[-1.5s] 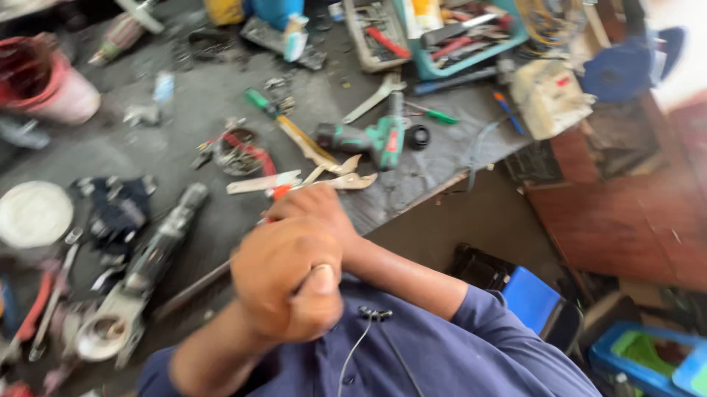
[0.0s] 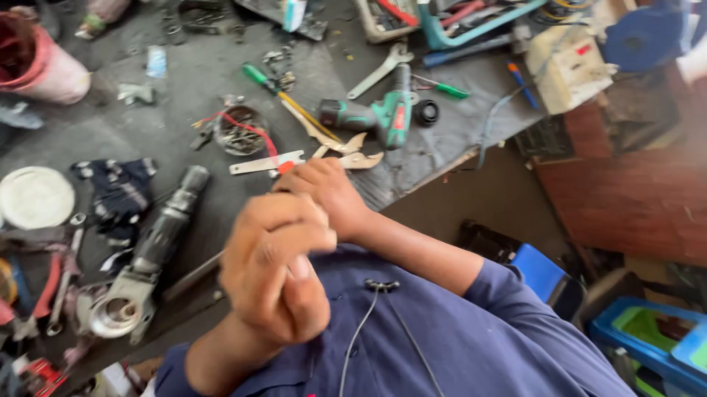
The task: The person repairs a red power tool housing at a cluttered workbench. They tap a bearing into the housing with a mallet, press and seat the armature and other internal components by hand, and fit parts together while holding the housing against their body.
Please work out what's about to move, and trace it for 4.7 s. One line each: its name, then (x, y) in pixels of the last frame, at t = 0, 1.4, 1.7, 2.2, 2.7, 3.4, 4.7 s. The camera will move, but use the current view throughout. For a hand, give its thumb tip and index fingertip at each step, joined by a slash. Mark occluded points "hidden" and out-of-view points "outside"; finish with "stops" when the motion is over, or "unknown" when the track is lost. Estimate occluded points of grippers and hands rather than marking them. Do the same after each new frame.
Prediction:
red power tool housing with red wires: (288, 172) (282, 169) (282, 173) (282, 169) (283, 173) (285, 194) (308, 221)
long screwdriver with cloth-wrapped red handle: hidden hidden hidden hidden hidden (265, 183) (407, 208)
left hand: (291, 248)/(302, 244) (302, 223)/(308, 217) (220, 271)/(228, 280) (241, 280)/(249, 286) (223, 250)/(225, 259) (253, 297)/(261, 291) (330, 225)/(319, 197)
right hand: (284, 219)/(280, 193) (286, 210)/(275, 186) (288, 217)/(276, 187) (284, 209)/(274, 184) (284, 226)/(276, 186) (280, 216)/(273, 179) (419, 218)/(399, 154)

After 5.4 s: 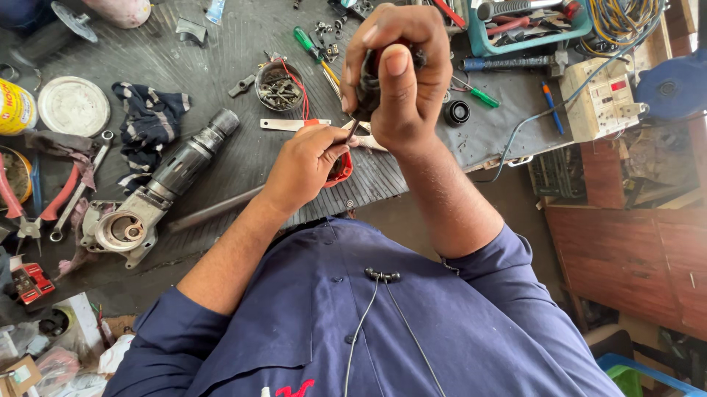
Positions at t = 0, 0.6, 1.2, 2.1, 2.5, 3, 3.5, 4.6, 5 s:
long screwdriver with cloth-wrapped red handle: (376, 79) (377, 86) (362, 128) (391, 104) (367, 120) (370, 123) (386, 82) hidden hidden
left hand: (348, 146)/(349, 137) (346, 151)/(347, 139) (355, 158)/(346, 145) (352, 187)/(347, 123) (353, 181)/(336, 107) (355, 183)/(342, 115) (355, 182)/(347, 136) stops
right hand: (397, 60)/(377, 38) (406, 72)/(383, 50) (380, 129)/(381, 107) (390, 134)/(386, 115) (381, 87)/(352, 115) (364, 78)/(332, 109) (404, 92)/(365, 75) (365, 69)/(337, 110) (345, 103)/(331, 141)

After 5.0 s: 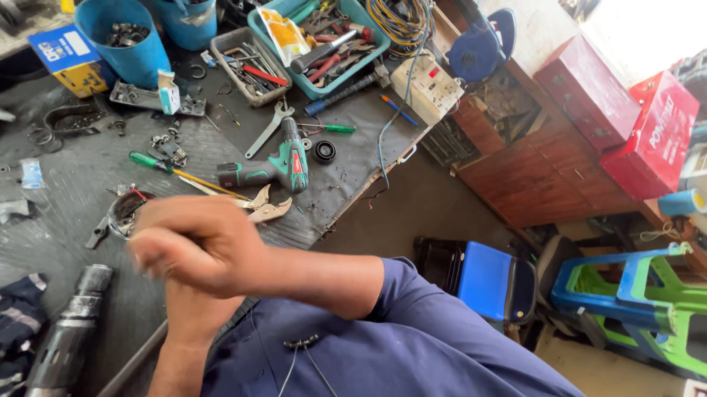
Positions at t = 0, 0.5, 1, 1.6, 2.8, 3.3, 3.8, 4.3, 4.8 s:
red power tool housing with red wires: hidden (227, 276) hidden hidden (220, 258) stops
long screwdriver with cloth-wrapped red handle: hidden (168, 237) hidden hidden (185, 274) (189, 260) hidden hidden hidden
left hand: (249, 270)/(216, 232) (249, 272)/(219, 256) (252, 270)/(230, 241) (250, 262)/(223, 233) (252, 264)/(203, 220) (251, 267)/(205, 225) (251, 264)/(205, 225) (250, 268)/(208, 225) (247, 266)/(199, 227)
right hand: (132, 260)/(158, 283) (155, 220)/(158, 250) (147, 222)/(161, 257) (131, 241)/(149, 256) (217, 214)/(251, 223) (203, 199)/(242, 207) (166, 185)/(219, 217) (162, 190)/(197, 213) (147, 212)/(180, 223)

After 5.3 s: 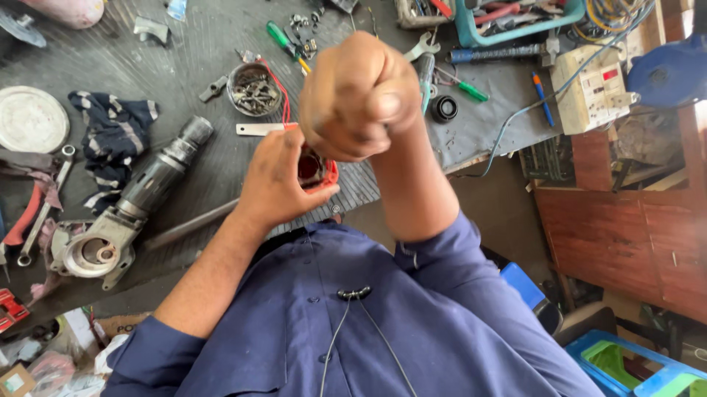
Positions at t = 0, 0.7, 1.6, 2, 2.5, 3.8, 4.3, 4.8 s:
red power tool housing with red wires: (316, 170) (317, 164) (323, 178) (319, 170) (325, 168) (303, 135) (315, 137) (320, 181)
long screwdriver with cloth-wrapped red handle: hidden hidden hidden (310, 141) (344, 139) hidden hidden (363, 187)
left hand: (337, 189)/(311, 130) (337, 183)/(313, 119) (340, 190)/(324, 141) (340, 189)/(310, 126) (340, 188)/(316, 125) (328, 166)/(317, 122) (334, 168)/(318, 124) (343, 199)/(326, 133)
right hand: (389, 107)/(386, 143) (348, 69)/(339, 83) (342, 124)/(344, 148) (282, 116)/(309, 133) (384, 117)/(361, 123) (398, 156)/(373, 178) (367, 172)/(340, 185) (386, 235)/(343, 145)

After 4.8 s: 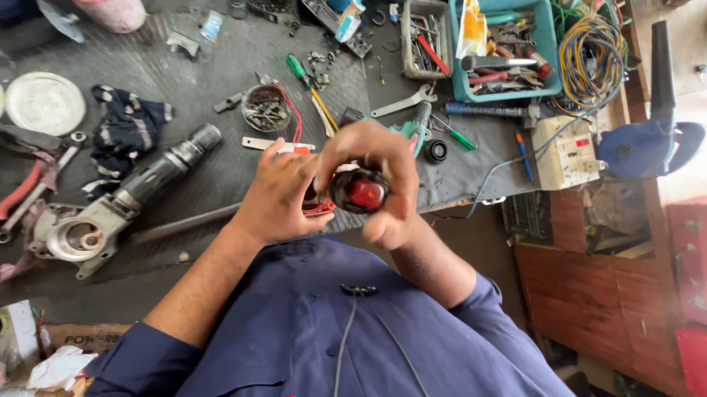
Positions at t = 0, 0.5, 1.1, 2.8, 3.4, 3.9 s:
red power tool housing with red wires: (315, 198) (308, 205) (296, 186) (303, 201) (302, 185) (297, 185)
long screwdriver with cloth-wrapped red handle: (359, 191) (361, 184) (241, 162) stops
left hand: (333, 219)/(327, 154) (289, 203)/(296, 182) (222, 210)/(215, 186) (113, 190)/(80, 152) (283, 224)/(281, 214) (272, 215)/(274, 205)
right hand: (373, 234)/(346, 155) (381, 233)/(403, 120) (279, 218)/(311, 154) (292, 236)/(306, 175) (291, 226)/(334, 163) (323, 223)/(341, 162)

